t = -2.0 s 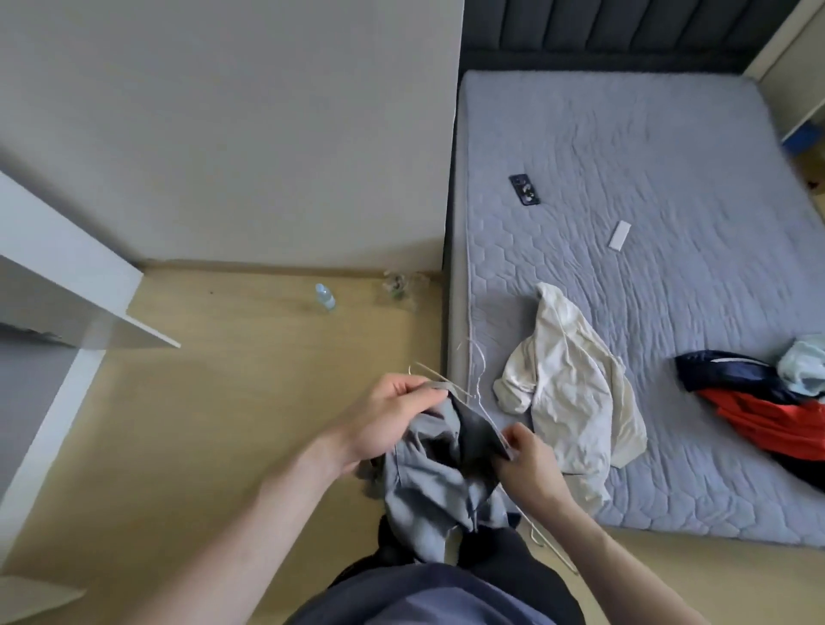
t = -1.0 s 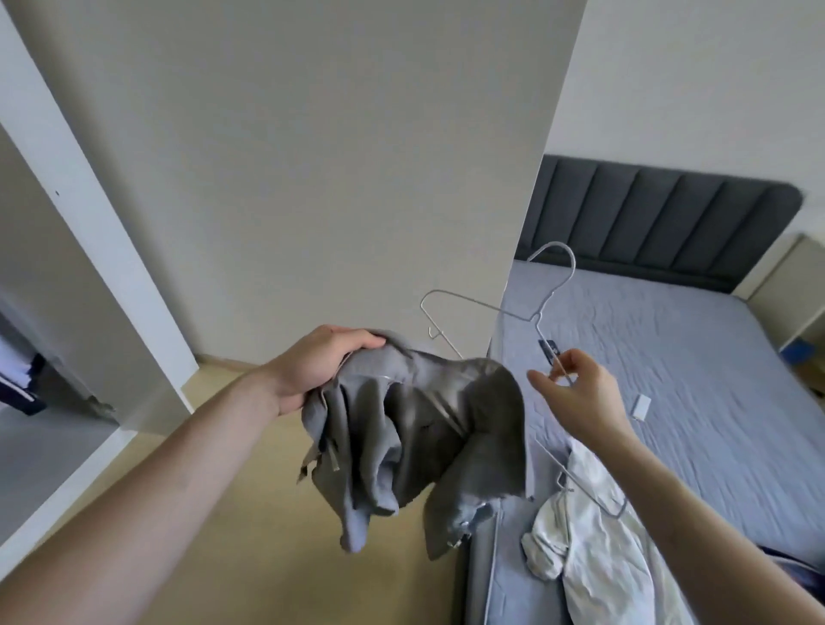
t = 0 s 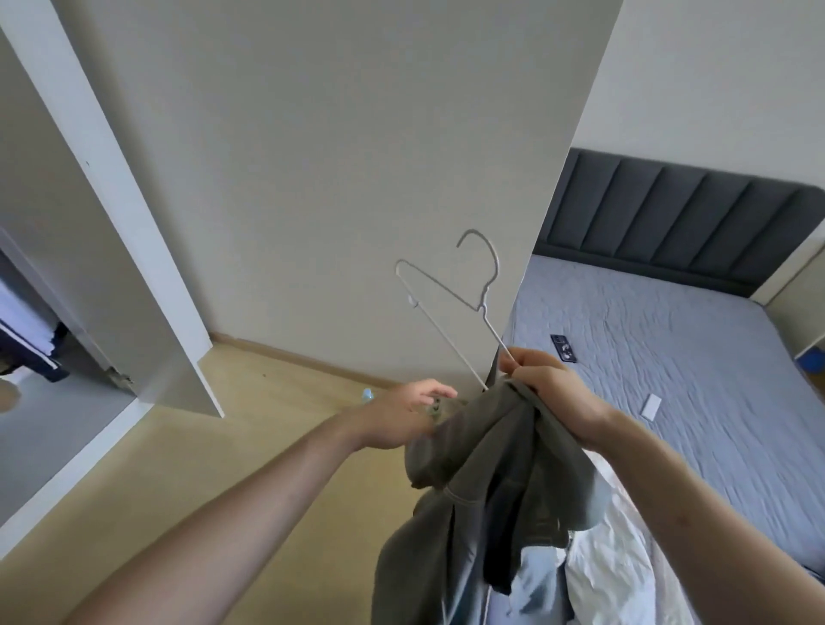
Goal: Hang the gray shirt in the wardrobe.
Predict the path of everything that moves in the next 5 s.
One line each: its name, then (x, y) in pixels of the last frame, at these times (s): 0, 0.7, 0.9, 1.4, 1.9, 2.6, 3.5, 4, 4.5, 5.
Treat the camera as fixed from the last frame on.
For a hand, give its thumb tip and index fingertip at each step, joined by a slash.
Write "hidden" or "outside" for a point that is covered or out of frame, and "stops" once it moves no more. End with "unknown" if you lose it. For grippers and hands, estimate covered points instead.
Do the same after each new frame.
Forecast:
gray button-up shirt: (490, 496) (440, 443) (399, 423) (300, 400) (319, 423) (370, 423) (404, 386) (395, 388) (364, 405) (376, 395)
white wire hanger: (474, 341) (524, 360) (506, 363) (486, 372) (475, 367) (480, 374) (490, 349) (513, 327) (504, 298) (412, 318)
left hand: (441, 426)/(456, 403) (380, 301)/(387, 312) (364, 263)/(367, 280) (339, 267)/(325, 291) (351, 259)/(313, 271) (395, 258)/(355, 276) (431, 288)/(442, 262) (440, 253)/(435, 262) (415, 222)/(412, 234) (339, 252)/(327, 261)
right hand: (512, 388)/(523, 379) (514, 385)/(561, 398) (518, 363)/(535, 385) (531, 357)/(538, 395) (517, 356)/(520, 388) (525, 372)/(525, 407) (521, 350)/(533, 397) (543, 412)/(548, 415) (444, 402)/(443, 407) (567, 288)/(558, 313)

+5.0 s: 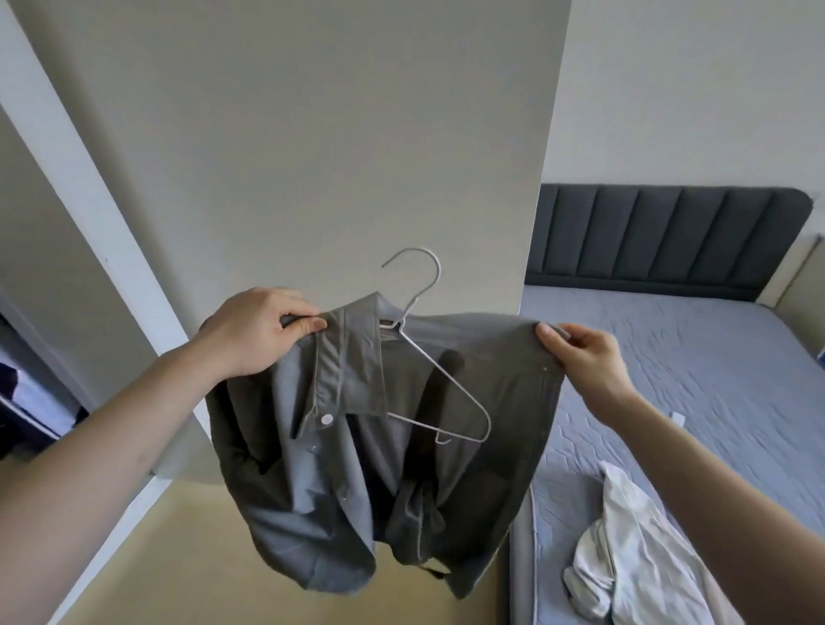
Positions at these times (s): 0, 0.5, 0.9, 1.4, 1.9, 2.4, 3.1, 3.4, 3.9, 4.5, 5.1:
gray button-up shirt: (374, 445) (440, 402) (450, 384) (410, 380) (253, 389) (16, 428) outside outside outside outside outside
white wire hanger: (400, 367) (426, 291) (425, 268) (370, 271) (190, 304) outside outside outside outside outside outside
left hand: (326, 316)/(318, 324) (363, 289)/(361, 299) (355, 281)/(364, 294) (305, 288)/(304, 310) (156, 328)/(122, 316) (45, 369)/outside outside outside outside outside outside
right hand: (538, 322)/(537, 346) (405, 383)/(420, 390) (484, 320)/(497, 329) (454, 292)/(479, 305) (300, 316)/(317, 328) (101, 353)/(131, 367) outside outside outside outside outside

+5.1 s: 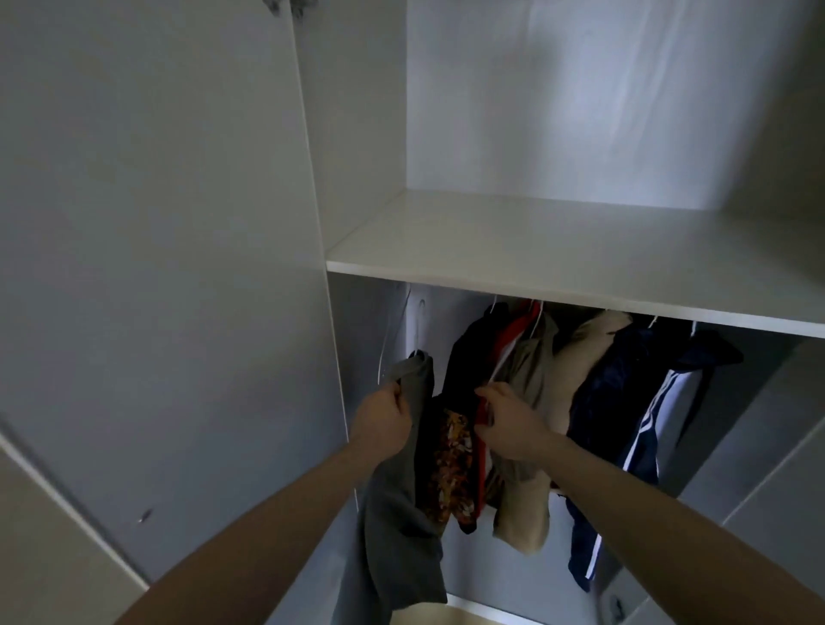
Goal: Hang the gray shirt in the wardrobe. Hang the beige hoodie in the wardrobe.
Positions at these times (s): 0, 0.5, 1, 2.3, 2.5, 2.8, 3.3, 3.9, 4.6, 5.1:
gray button-up shirt: (400, 496) (409, 451) (426, 430) (435, 417) (434, 424) (436, 428) (429, 414) stops
white wire hanger: (419, 350) (434, 320) (453, 300) hidden hidden hidden hidden hidden hidden (465, 307)
white wire hanger: (393, 335) (393, 335) (393, 335) (393, 335) (393, 335) (393, 335) (389, 322) (418, 327) (407, 433) (411, 565)
left hand: (399, 393)/(400, 405) (410, 365)/(414, 371) (438, 337)/(440, 344) (450, 322)/(454, 331) (459, 324)/(464, 331) (468, 336)/(467, 348) (392, 350)/(374, 335) (395, 352)/(397, 349) (390, 523)/(394, 521) outside
right hand: (475, 426)/(477, 390) (460, 409)/(449, 382) (496, 401)/(482, 394) (496, 401)/(480, 393) (498, 403)/(482, 395) (501, 398)/(484, 391) (492, 392)/(481, 387) (496, 404)/(484, 401) (504, 525)/(500, 512) outside

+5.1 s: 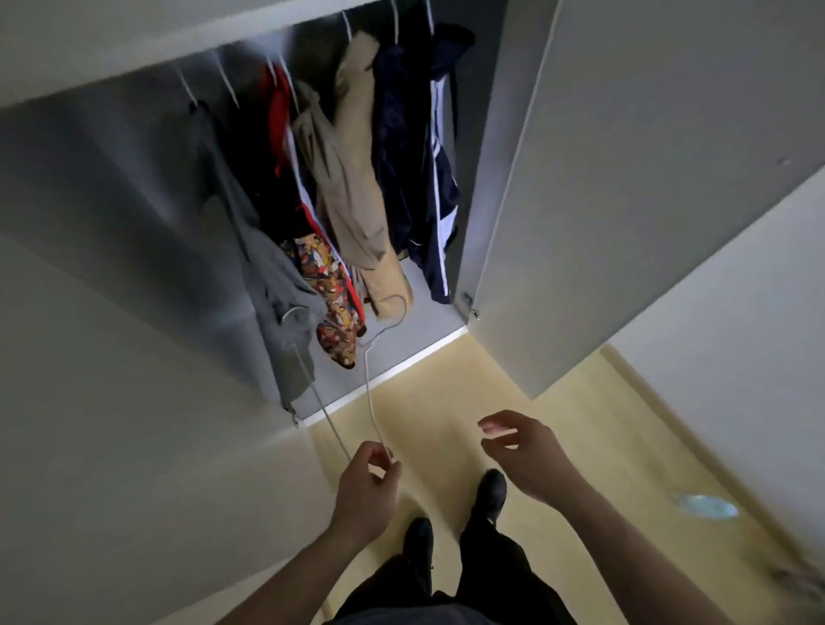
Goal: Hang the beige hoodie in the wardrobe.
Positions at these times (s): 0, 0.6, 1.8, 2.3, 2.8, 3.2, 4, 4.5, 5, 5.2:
white wire hanger: (342, 387) outside hidden hidden outside outside hidden hidden hidden hidden
left hand: (396, 466)/(392, 466) outside outside outside outside outside unknown
right hand: (485, 442)/(478, 428) outside unknown

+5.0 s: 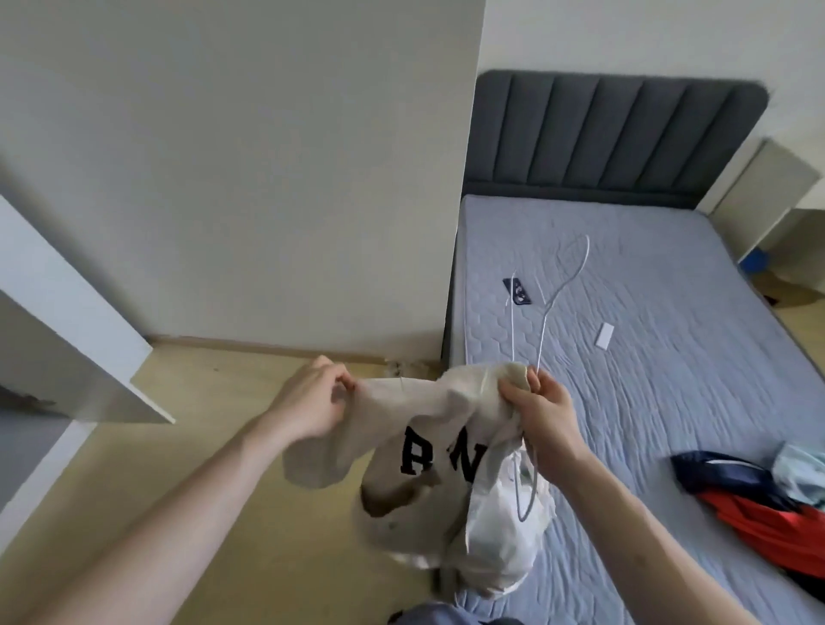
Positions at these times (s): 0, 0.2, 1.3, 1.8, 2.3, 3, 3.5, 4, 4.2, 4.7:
white wire hanger: (528, 374) (518, 351) (538, 416) (516, 377) (679, 190) (543, 130) (586, 213) (520, 233) (508, 221) (446, 252)
beige hoodie with RUN lettering: (445, 470) (470, 462) (445, 481) (427, 440) (431, 375) (455, 360) (380, 360) (306, 348) (290, 336) (298, 341)
left hand: (341, 394)/(350, 391) (434, 448)/(433, 418) (470, 347)/(443, 370) (443, 275)/(443, 304) (350, 222)/(330, 248) (359, 198)/(331, 228) (390, 154)/(367, 184) (322, 168)/(277, 182) (301, 147)/(260, 165) (295, 99)/(242, 121)
right hand: (500, 389)/(527, 393) (485, 366)/(513, 371) (491, 435)/(514, 409) (472, 414)/(511, 400) (585, 250)/(629, 253) (547, 214)/(624, 214) (574, 252)/(639, 280) (559, 246)/(533, 253) (564, 233)/(522, 255) (491, 253)/(457, 281)

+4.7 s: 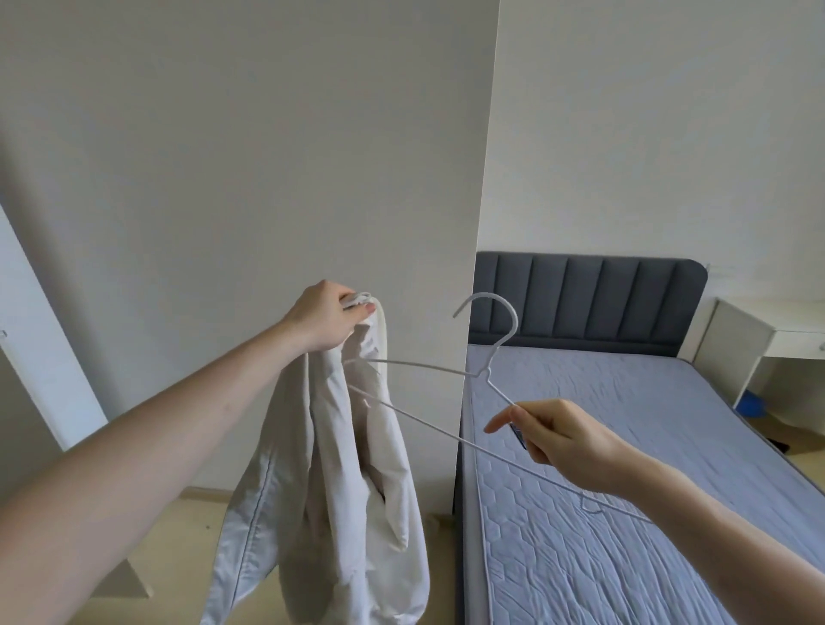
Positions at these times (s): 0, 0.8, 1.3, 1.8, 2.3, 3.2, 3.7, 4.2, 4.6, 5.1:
white wire hanger: (477, 406) (530, 421) (556, 406) (545, 355) (482, 336) (493, 229) (463, 256) (416, 259) (332, 298) (71, 363)
beige hoodie with RUN lettering: (335, 483) (423, 480) (429, 476) (408, 457) (434, 460) (487, 402) (431, 399) (413, 386) (355, 426) (115, 496)
left hand: (370, 304)/(338, 319) (537, 400)/(523, 388) (491, 339)/(438, 345) (469, 273)/(413, 285) (408, 274)/(387, 288) (433, 238)/(385, 268) (397, 264)/(352, 283) (359, 276)/(321, 301) (276, 322)/(271, 316) (112, 447)/(62, 410)
right hand: (509, 408)/(486, 427) (549, 379)/(562, 431) (547, 368)/(575, 421) (509, 476)/(526, 456) (609, 375)/(602, 386) (478, 343)/(480, 351) (543, 324)/(541, 296) (479, 319)/(512, 337) (399, 347)/(435, 359) (172, 401)/(217, 413)

